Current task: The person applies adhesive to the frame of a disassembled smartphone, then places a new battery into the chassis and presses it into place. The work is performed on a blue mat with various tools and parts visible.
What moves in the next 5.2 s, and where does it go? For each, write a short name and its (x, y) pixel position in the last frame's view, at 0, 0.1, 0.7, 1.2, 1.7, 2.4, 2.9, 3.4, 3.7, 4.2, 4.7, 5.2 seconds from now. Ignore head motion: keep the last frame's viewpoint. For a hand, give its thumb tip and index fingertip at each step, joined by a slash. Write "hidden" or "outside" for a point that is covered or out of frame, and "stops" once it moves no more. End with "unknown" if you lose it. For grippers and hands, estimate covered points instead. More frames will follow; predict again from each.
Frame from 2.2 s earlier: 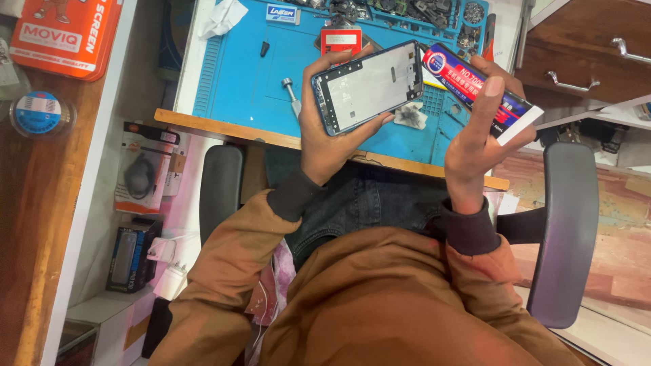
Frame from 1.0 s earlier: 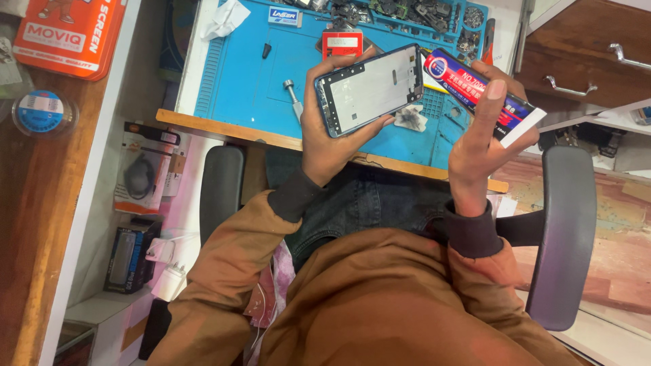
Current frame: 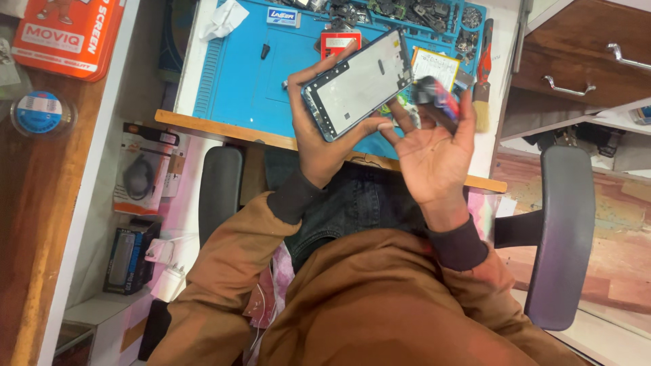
disassembled smartphone frame: (358, 84) (360, 87) (398, 107) (358, 145) (356, 139) stops
red and blue adhesive tube: (439, 99) (431, 98) (462, 97) (428, 95) (402, 129) (400, 128) (406, 128) (404, 129) (404, 128) (409, 127) (405, 129) (411, 127)
left hand: (386, 124)/(334, 66) (392, 132)/(338, 72) (353, 82)/(362, 61) (313, 76)/(381, 70) (304, 77)/(379, 75) (306, 78)/(380, 76) (302, 75)/(377, 76) (306, 79)/(377, 80) (305, 77)/(376, 71) stops
right hand: (473, 99)/(433, 87) (469, 95)/(429, 78) (513, 72)/(460, 80) (470, 92)/(431, 79) (421, 122)/(405, 107) (416, 123)/(400, 105) (423, 126)/(406, 113) (418, 125)/(403, 113) (421, 126)/(406, 109) (427, 120)/(412, 107) (421, 125)/(408, 109) (427, 122)/(413, 106)

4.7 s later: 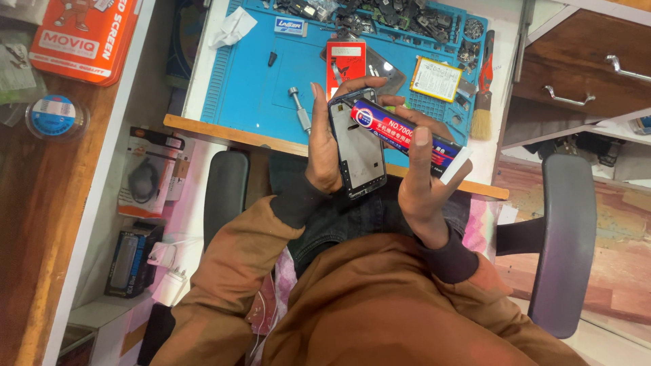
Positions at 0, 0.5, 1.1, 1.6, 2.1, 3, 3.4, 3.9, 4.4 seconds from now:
red and blue adhesive tube: (406, 136) (411, 135) (412, 134) (414, 134) (417, 133) (419, 131) (414, 133) (421, 131) (406, 138)
right hand: (421, 132)/(408, 117) (427, 130)/(413, 115) (428, 130)/(414, 115) (431, 130)/(417, 115) (435, 127)/(419, 113) (436, 128)/(422, 113) (431, 131)/(418, 113) (438, 128)/(424, 114) (421, 134)/(406, 120)

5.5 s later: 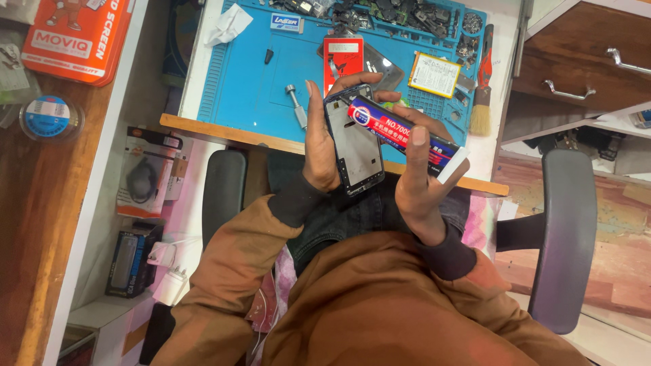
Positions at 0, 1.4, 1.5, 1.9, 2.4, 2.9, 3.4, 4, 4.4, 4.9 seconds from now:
red and blue adhesive tube: (404, 134) (420, 128) (423, 125) (419, 125) (423, 126) stops
right hand: (417, 129)/(403, 114) (436, 121)/(422, 111) (442, 120)/(428, 107) (436, 120)/(422, 109) (438, 121)/(423, 110) (445, 120)/(433, 107) stops

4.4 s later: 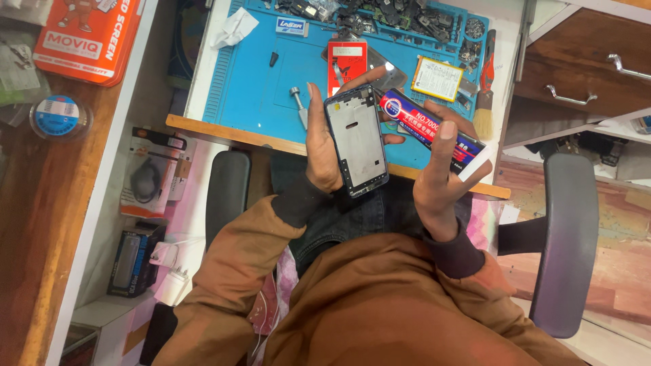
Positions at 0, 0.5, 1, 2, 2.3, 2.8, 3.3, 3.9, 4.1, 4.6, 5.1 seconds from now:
disassembled smartphone frame: (357, 140) (357, 140) (356, 140) (414, 137) (418, 149) (382, 153) (367, 135) stops
red and blue adhesive tube: (431, 129) (430, 129) (429, 134) (495, 105) (512, 99) (456, 125) (391, 175) (390, 169) (401, 164) (414, 161) (393, 171)
left hand: (305, 85)/(382, 68) (307, 84)/(383, 69) (306, 86)/(377, 69) (324, 138)/(381, 71) (354, 96)/(420, 109) (360, 108)/(408, 101) (346, 98)/(400, 77) (345, 95)/(400, 82) (340, 85)/(402, 80) (332, 82)/(398, 77) (329, 83)/(398, 74)
right hand: (448, 123)/(437, 114) (445, 124)/(433, 112) (442, 129)/(432, 118) (536, 123)/(495, 88) (557, 121)/(502, 88) (492, 136)/(460, 106) (404, 172)/(387, 146) (402, 165)/(386, 144) (424, 159)/(397, 140) (439, 162)/(412, 141) (408, 169)/(389, 146)

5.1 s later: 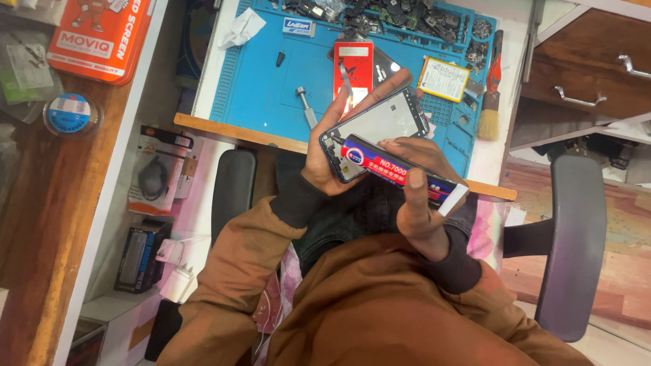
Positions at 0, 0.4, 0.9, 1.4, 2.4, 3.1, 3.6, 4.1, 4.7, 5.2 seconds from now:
red and blue adhesive tube: (400, 172) (396, 171) (392, 172) (400, 168) (403, 167) (401, 167) (411, 160) (417, 154) (421, 151) (426, 151)
right hand: (415, 169)/(395, 147) (408, 167)/(391, 145) (402, 170)/(389, 146) (412, 163)/(397, 142) (416, 159)/(401, 141) (412, 162)/(399, 140) (421, 151)/(408, 133) (429, 146)/(414, 130) (435, 145)/(418, 128) (441, 145)/(425, 129)

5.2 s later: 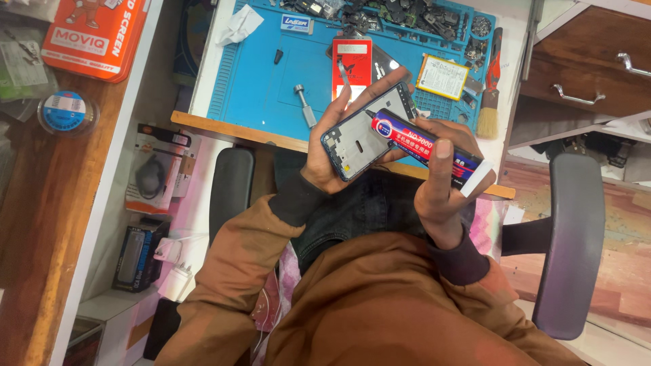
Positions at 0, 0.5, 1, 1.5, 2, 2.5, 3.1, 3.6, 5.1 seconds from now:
red and blue adhesive tube: (427, 148) (427, 148) (425, 148) (430, 144) (433, 143) (436, 143) (445, 136) (443, 136) (460, 132)
right hand: (443, 143)/(427, 126) (440, 143)/(425, 124) (438, 140)/(424, 124) (444, 135)/(430, 119) (448, 134)/(433, 124) (449, 135)/(442, 126) (457, 126)/(444, 118) (459, 126)/(444, 118) (474, 122)/(456, 114)

